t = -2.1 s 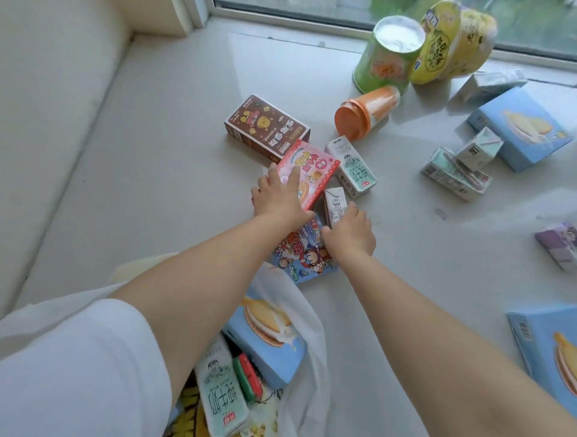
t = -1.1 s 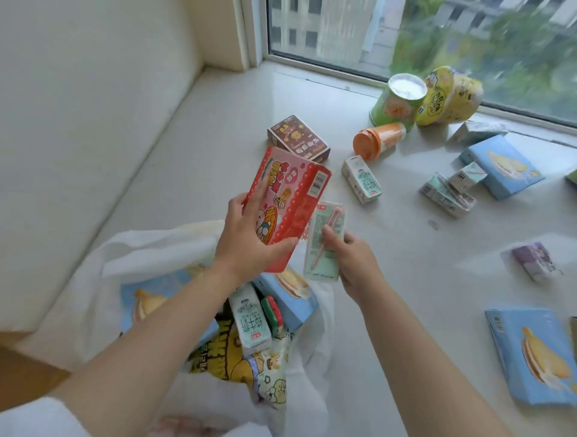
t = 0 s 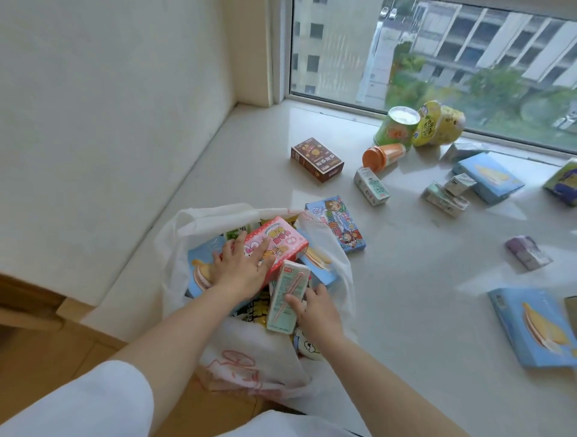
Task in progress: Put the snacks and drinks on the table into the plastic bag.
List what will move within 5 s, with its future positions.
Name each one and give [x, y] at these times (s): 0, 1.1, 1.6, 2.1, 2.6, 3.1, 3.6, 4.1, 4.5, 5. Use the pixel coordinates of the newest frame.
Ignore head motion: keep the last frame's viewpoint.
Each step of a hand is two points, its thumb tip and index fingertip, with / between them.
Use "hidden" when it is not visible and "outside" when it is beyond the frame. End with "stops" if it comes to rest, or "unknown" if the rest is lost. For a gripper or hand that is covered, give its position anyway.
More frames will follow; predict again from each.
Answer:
white plastic bag: [255, 306] [282, 297] [285, 296] [277, 295] [290, 294] [271, 280] [275, 286] [294, 292] stops
pink snack box: [273, 247] [283, 243] [280, 250] [285, 254] [255, 267] [266, 260] stops
white and green milk carton: [288, 296] [315, 295] [315, 295] [315, 295] hidden hidden hidden hidden hidden hidden
blue cartoon snack box: [336, 224] [336, 224] [336, 224] [336, 224] [336, 224] [336, 224] [336, 224] [336, 224] [338, 215] [348, 198]
left hand: [273, 254]/[266, 234] [315, 262]/[306, 236] [181, 238]/[179, 241] [174, 232]/[162, 211] [259, 187]/[258, 191] [236, 173]/[247, 181] [263, 203]/[267, 192] [331, 193]/[322, 189] [331, 209]/[313, 205] [345, 192]/[330, 193]
right hand: [286, 289]/[290, 288] [396, 259]/[395, 261] [286, 246]/[290, 212] [278, 262]/[273, 256] [271, 264]/[261, 255] [362, 205]/[361, 200] [338, 229]/[328, 211] [356, 209]/[355, 215] [343, 223]/[350, 229] [375, 187]/[379, 183]

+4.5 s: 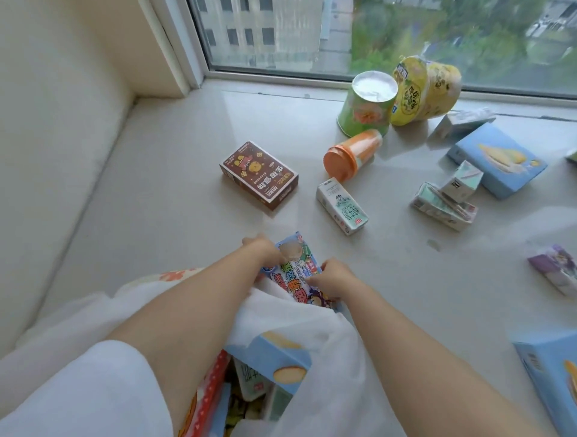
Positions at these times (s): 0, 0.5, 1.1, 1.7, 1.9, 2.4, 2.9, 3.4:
white plastic bag: [279, 365] [279, 365] [279, 365] [279, 365] [279, 365] [279, 365] [250, 364] [256, 341]
blue cartoon snack box: [298, 271] [306, 255] [296, 241] hidden outside outside hidden hidden
white and green milk carton: [342, 206] [337, 201] [357, 218] [273, 287] [249, 332] [255, 379] outside outside
left hand: [288, 258]/[262, 250] [304, 230]/[284, 231] [277, 222]/[260, 225] outside outside [190, 431]/[159, 368] outside outside
right hand: [307, 278]/[319, 277] [345, 214]/[351, 203] [350, 232]/[360, 227] [253, 332]/[254, 304] [225, 378]/[246, 343] [235, 430]/[260, 383] outside outside

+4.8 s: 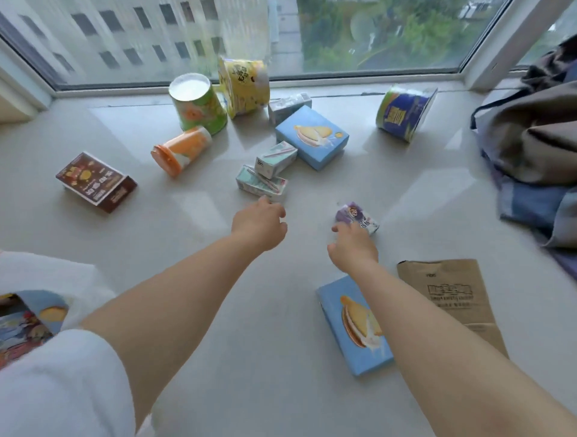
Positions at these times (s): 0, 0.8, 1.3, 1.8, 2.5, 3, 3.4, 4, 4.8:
white plastic bag: [50, 302] [50, 302] [50, 302] [50, 302] [50, 302] [50, 302] [50, 302] [123, 337] [91, 345]
white and green milk carton: [276, 159] [275, 163] [234, 226] [223, 302] [153, 332] outside outside outside outside
white and green milk carton: [261, 183] [263, 197] [243, 263] [241, 323] [159, 398] outside outside outside outside
purple drink carton: [357, 219] [333, 207] [305, 250] [263, 308] [198, 345] outside outside outside outside
left hand: [284, 219]/[283, 209] [283, 172]/[263, 158] [245, 221]/[220, 232] [237, 295]/[240, 308] [157, 334]/[184, 313] outside outside outside outside
right hand: [334, 241]/[336, 226] [328, 211]/[340, 196] [292, 252]/[312, 249] [251, 291]/[258, 300] [148, 374]/[178, 315] outside outside/[17, 336] outside outside

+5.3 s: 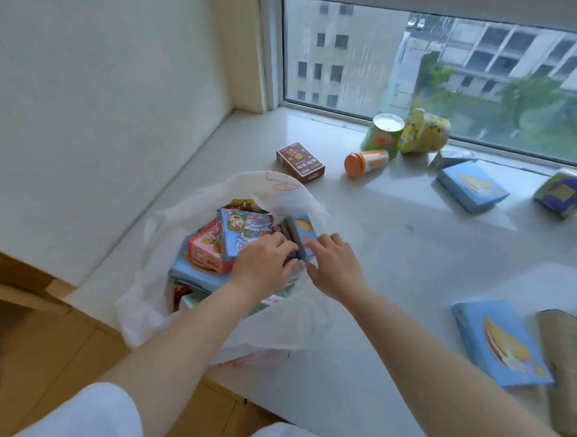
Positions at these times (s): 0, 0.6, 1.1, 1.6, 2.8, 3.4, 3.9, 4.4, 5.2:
orange drink cup: [366, 162] [366, 162] [371, 159] [373, 162] [385, 179] [253, 189] [235, 279] [221, 286] [206, 287]
white and green milk carton: [453, 159] [453, 159] [453, 159] [458, 162] [426, 213] [316, 243] [290, 266] [276, 271] [268, 269]
left hand: [295, 263]/[290, 258] [400, 184]/[400, 166] [377, 175]/[383, 156] [382, 169]/[388, 146] [401, 184]/[384, 144] [270, 205]/[246, 154] [236, 294]/[242, 240] [225, 301]/[240, 262] [430, 321]/[441, 298]
right hand: [306, 259]/[304, 238] [412, 198]/[417, 176] [417, 177]/[421, 165] [448, 163]/[449, 151] [436, 182]/[429, 193] [319, 214]/[313, 226] [259, 250]/[284, 249] [269, 256]/[305, 255] [485, 351]/[485, 343]

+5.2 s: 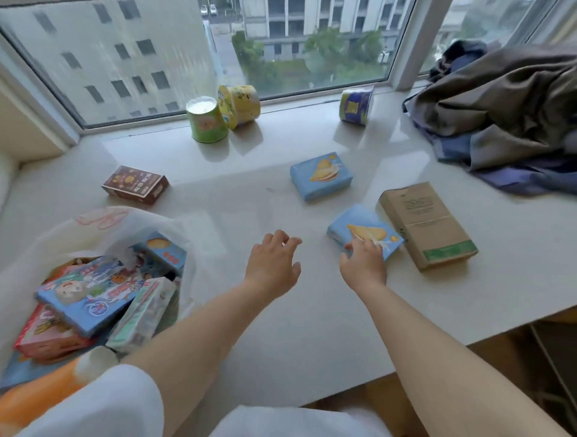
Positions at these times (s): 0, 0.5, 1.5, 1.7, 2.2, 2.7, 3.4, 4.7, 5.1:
white plastic bag: [104, 306] [104, 306] [104, 306] [104, 306] [104, 306] [104, 306] [104, 306] [124, 351] [127, 342]
light blue biscuit box: [364, 233] [368, 234] [346, 247] [322, 242] [164, 269] [69, 292] [137, 281] [126, 271] [126, 271]
brown cardboard box with green stripe: [427, 225] [411, 235] [386, 275] [366, 262] [257, 265] [204, 291] [222, 249] [83, 352] [85, 376]
left hand: [297, 257]/[298, 234] [372, 252]/[355, 252] [340, 237]/[326, 247] [314, 231]/[305, 243] [142, 265]/[127, 264] [49, 304]/outside [124, 297]/[100, 277] outside outside
right hand: [346, 252]/[345, 245] [434, 226]/[441, 209] [410, 217]/[407, 239] [391, 207]/[387, 229] [258, 227]/[258, 246] [183, 259]/[173, 273] [204, 212]/[187, 225] outside/[7, 328] outside

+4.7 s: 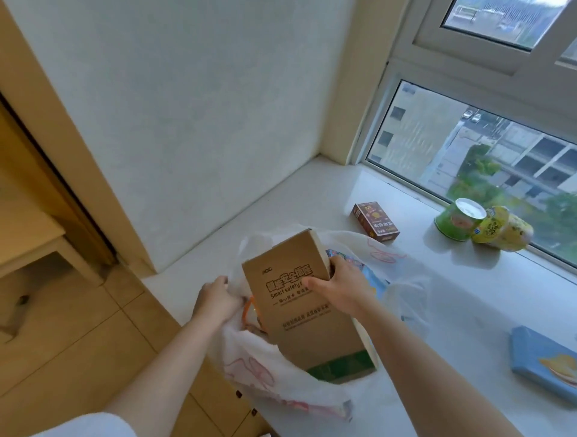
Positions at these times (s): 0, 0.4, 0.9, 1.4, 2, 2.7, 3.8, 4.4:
white plastic bag: [311, 329] [316, 324] [320, 318] [321, 324] [322, 332] [346, 308] [388, 295] [388, 295]
brown cardboard box with green stripe: [307, 308] [302, 328] [299, 343] [300, 346] [322, 347] [322, 347] hidden hidden
left hand: [245, 293]/[234, 287] [219, 305]/[222, 317] [234, 289]/[244, 308] [252, 275]/[251, 299] [279, 268]/[269, 286] [274, 254]/[265, 256] [406, 212]/[396, 211] [396, 229]/[364, 212]
right hand: [301, 276]/[317, 267] [293, 310]/[300, 272] [267, 306]/[268, 262] [293, 292]/[297, 272] [425, 315]/[427, 305] [458, 260]/[456, 266] [443, 234]/[442, 238] [426, 263]/[427, 263]

